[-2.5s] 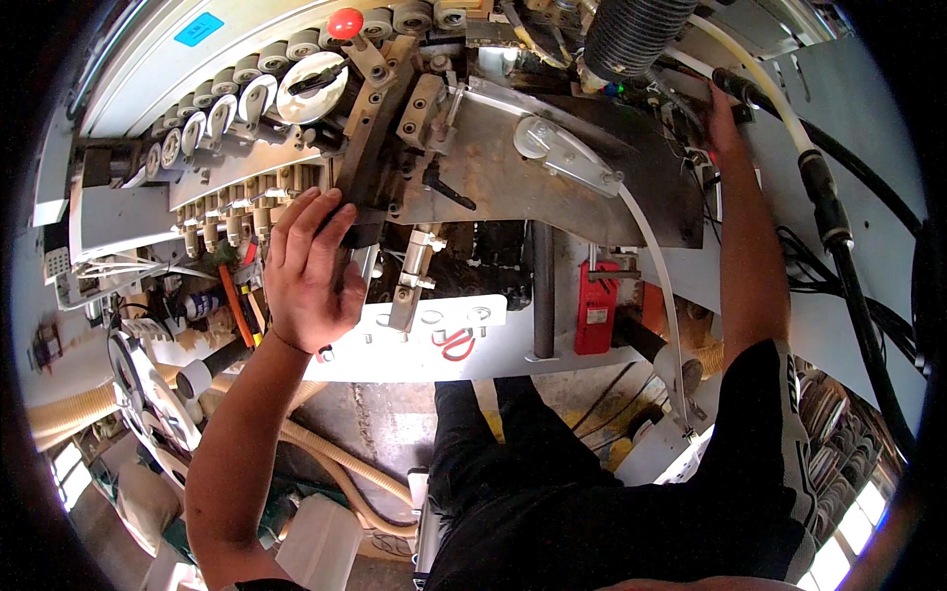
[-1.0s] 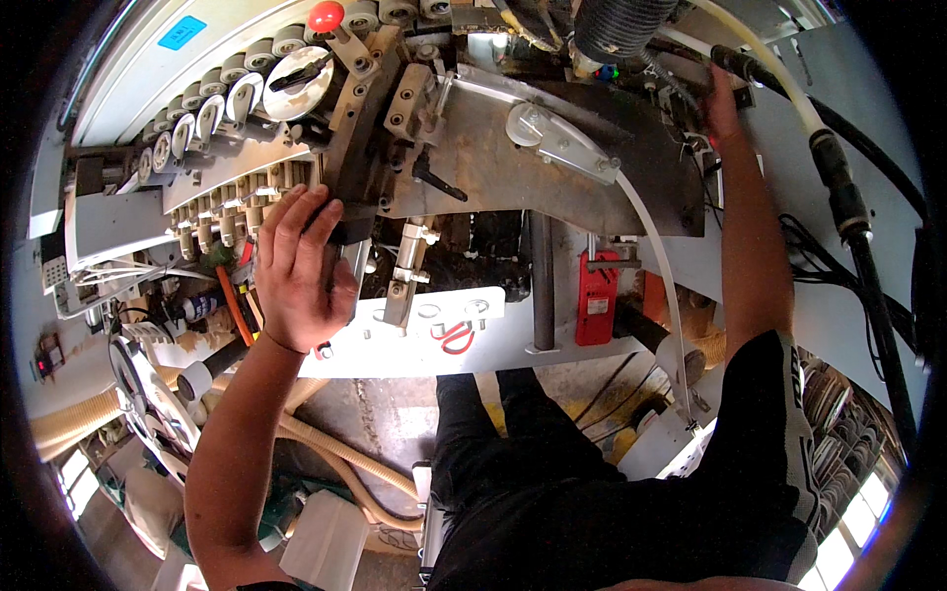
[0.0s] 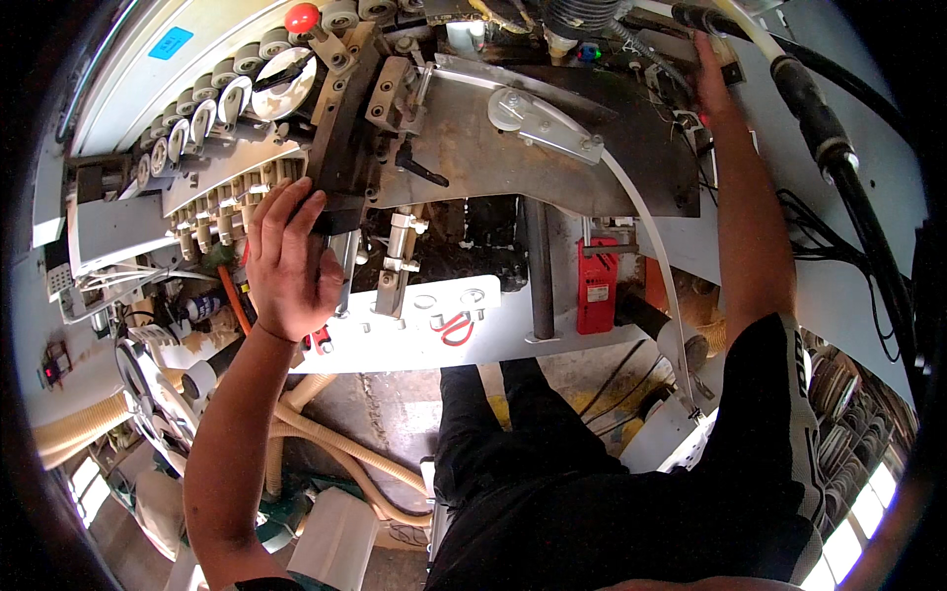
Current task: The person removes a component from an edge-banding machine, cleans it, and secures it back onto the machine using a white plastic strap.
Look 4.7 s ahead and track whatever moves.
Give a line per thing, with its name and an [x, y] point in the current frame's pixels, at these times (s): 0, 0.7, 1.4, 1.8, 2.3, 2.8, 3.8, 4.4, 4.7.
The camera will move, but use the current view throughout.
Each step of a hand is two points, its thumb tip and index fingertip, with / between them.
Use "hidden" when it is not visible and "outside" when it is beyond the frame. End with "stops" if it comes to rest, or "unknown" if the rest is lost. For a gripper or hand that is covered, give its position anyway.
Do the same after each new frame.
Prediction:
metal coil spring with wire end: [648, 52] [648, 52] [648, 52] [648, 52] [648, 52] [648, 52] [648, 52] [626, 49] [630, 51]
right hand: [701, 36]/[680, 36] [698, 37]/[678, 43] [694, 33]/[681, 38] [699, 41]/[682, 44] [695, 34]/[675, 42] [708, 66]/[700, 56] [694, 92]/[681, 92] [645, 63]/[643, 54] [651, 64]/[650, 53]

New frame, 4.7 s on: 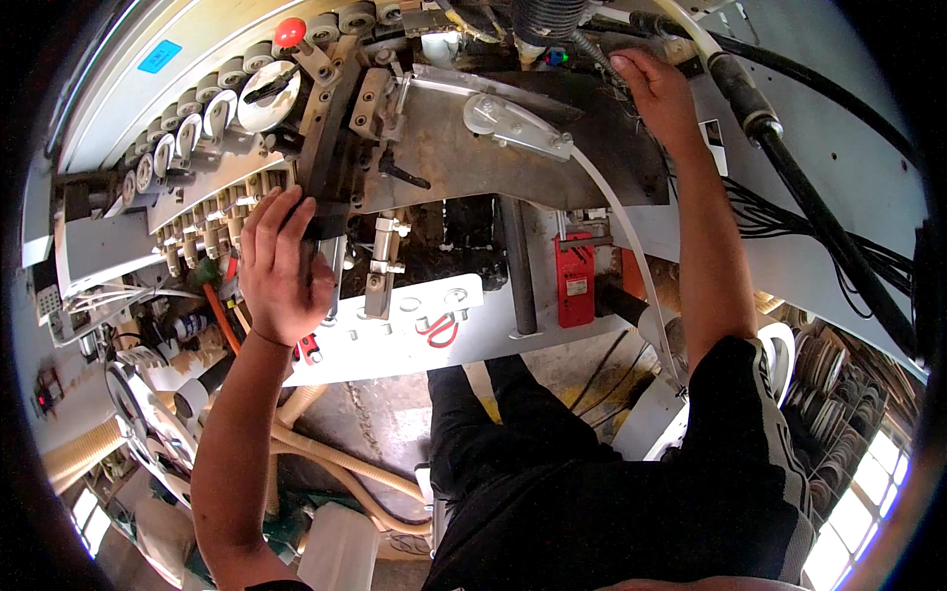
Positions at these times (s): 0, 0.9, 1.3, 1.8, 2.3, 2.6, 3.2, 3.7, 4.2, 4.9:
right hand: [615, 63]/[615, 53] [606, 64]/[607, 64] [607, 75]/[610, 60] [612, 69]/[622, 63] [614, 63]/[628, 66] [619, 69]/[630, 59] [616, 73]/[627, 61] [639, 59]/[630, 64] [611, 68]/[612, 52] [609, 76]/[610, 62]

